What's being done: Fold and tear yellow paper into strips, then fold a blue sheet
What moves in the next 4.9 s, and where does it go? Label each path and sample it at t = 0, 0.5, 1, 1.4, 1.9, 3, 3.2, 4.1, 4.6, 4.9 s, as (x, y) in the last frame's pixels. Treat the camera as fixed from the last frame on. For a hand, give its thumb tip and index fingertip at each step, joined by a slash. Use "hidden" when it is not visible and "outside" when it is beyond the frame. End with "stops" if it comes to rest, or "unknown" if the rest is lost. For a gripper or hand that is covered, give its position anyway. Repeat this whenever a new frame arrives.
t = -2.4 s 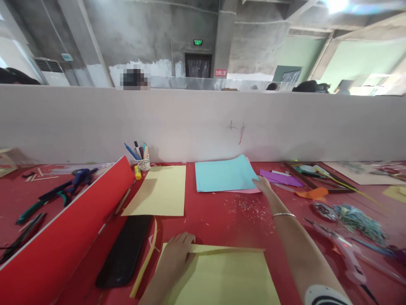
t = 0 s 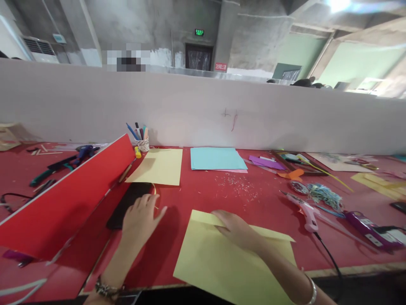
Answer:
yellow paper sheet with folded edge: (230, 258) (233, 258) (234, 258) (238, 257) (216, 241) (198, 248) (198, 249) (204, 252) (202, 251) (207, 237)
long yellow paper strip: (154, 191) (147, 187) (188, 199) (167, 202) (148, 191) (148, 208) (147, 212) (170, 205) (177, 190) (174, 195)
left hand: (162, 209)/(160, 202) (129, 197)/(145, 184) (164, 204)/(173, 205) (153, 205)/(156, 202) (192, 190)/(191, 177) (200, 191)/(199, 198) (201, 191)/(198, 201) (209, 204)/(209, 194) (174, 207)/(177, 195) (166, 209)/(170, 204)
right hand: (218, 227)/(209, 217) (220, 220)/(214, 215) (220, 216)/(217, 219) (227, 210)/(231, 223) (215, 193)/(218, 201) (204, 193)/(209, 201) (204, 191)/(211, 200) (217, 189)/(216, 193) (225, 205)/(216, 208) (242, 195)/(240, 200)

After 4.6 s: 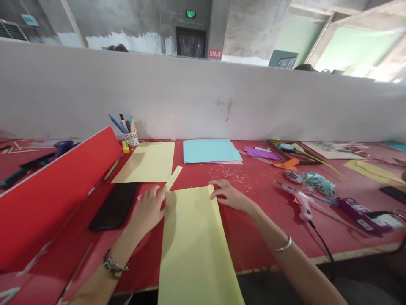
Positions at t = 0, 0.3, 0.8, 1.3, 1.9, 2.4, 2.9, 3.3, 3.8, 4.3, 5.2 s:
yellow paper sheet with folded edge: (195, 246) (200, 232) (212, 189) (212, 195) (213, 202) stops
long yellow paper strip: (169, 185) (166, 190) (159, 194) (155, 201) stops
left hand: (165, 203)/(168, 190) (156, 206)/(161, 199) (161, 198)/(165, 190) (196, 214)/(199, 216) (191, 229)/(188, 234) (191, 225)/(181, 233) (189, 226)/(181, 233) (186, 224)/(179, 232) (175, 223)/(178, 226) (214, 275)/(210, 235) (220, 263)/(209, 230)
right hand: (219, 198)/(210, 202) (236, 188)/(234, 192) (246, 213)/(241, 215) (224, 221)/(215, 219) (213, 227)/(213, 233) (212, 224)/(217, 230) (214, 222)/(219, 230) (213, 220)/(218, 229) (214, 221)/(218, 229) (213, 222)/(218, 228) (214, 224)/(219, 228)

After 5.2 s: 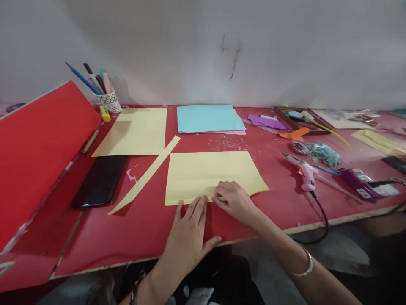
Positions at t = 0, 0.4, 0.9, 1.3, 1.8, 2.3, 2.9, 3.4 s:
left hand: (220, 233)/(209, 203) (218, 232)/(209, 203) (219, 231)/(208, 203) (239, 231)/(226, 197) (239, 232)/(225, 198) (236, 230)/(225, 197) (235, 231)/(225, 198) (229, 235)/(221, 199)
right hand: (214, 197)/(219, 201) (236, 194)/(242, 201) (240, 194)/(247, 200) (240, 194)/(247, 200) (248, 192)/(255, 200) (249, 192)/(255, 199) (267, 192)/(263, 195) (236, 221)/(229, 196)

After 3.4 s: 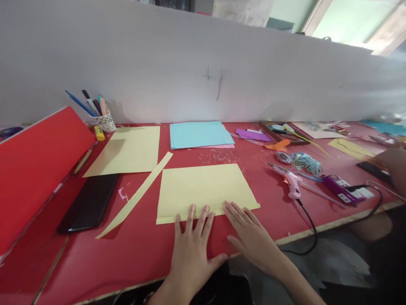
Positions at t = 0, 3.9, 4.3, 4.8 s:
scissors with red and yellow handles: hidden (218, 114) (206, 136) (207, 138)
right hand: (230, 235)/(221, 210) (241, 103)/(237, 111) (217, 147)/(209, 147) (191, 250)/(182, 218)

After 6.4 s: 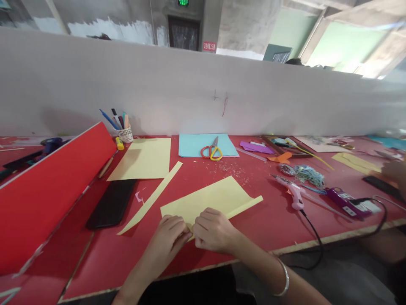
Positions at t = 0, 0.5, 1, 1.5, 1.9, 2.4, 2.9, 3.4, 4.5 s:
yellow paper sheet with folded edge: (208, 203) (198, 209) (201, 211) (199, 226) (209, 234) (229, 209) (206, 226) (194, 225) (200, 237)
left hand: (187, 227)/(182, 241) (163, 225)/(155, 236) (165, 228)/(158, 239) (197, 226)/(198, 237) (192, 227)/(188, 238) (113, 228)/(121, 237) unknown
right hand: (199, 228)/(200, 235) (245, 210)/(244, 220) (235, 213)/(231, 210) (204, 230)/(213, 234) (218, 229)/(222, 236) (256, 202)/(259, 212) (237, 174)/(228, 181) (204, 183)/(206, 186) (192, 186)/(192, 182)

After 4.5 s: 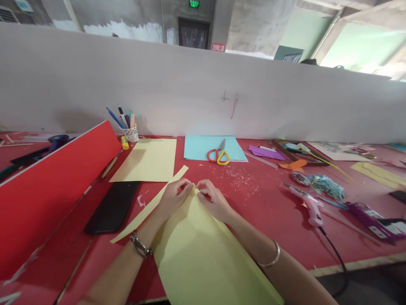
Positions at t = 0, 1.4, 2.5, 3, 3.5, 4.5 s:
yellow paper sheet with folded edge: (206, 257) (205, 266) stops
left hand: (192, 184)/(192, 191) (199, 192)/(197, 201) (198, 188)/(195, 199) (200, 191)/(196, 202) (201, 191)/(197, 202) (199, 191)/(193, 201)
right hand: (198, 194)/(198, 189) (201, 191)/(204, 196) (201, 190)/(206, 199) (198, 192)/(204, 201) (201, 194)/(205, 202) (194, 197)/(211, 204)

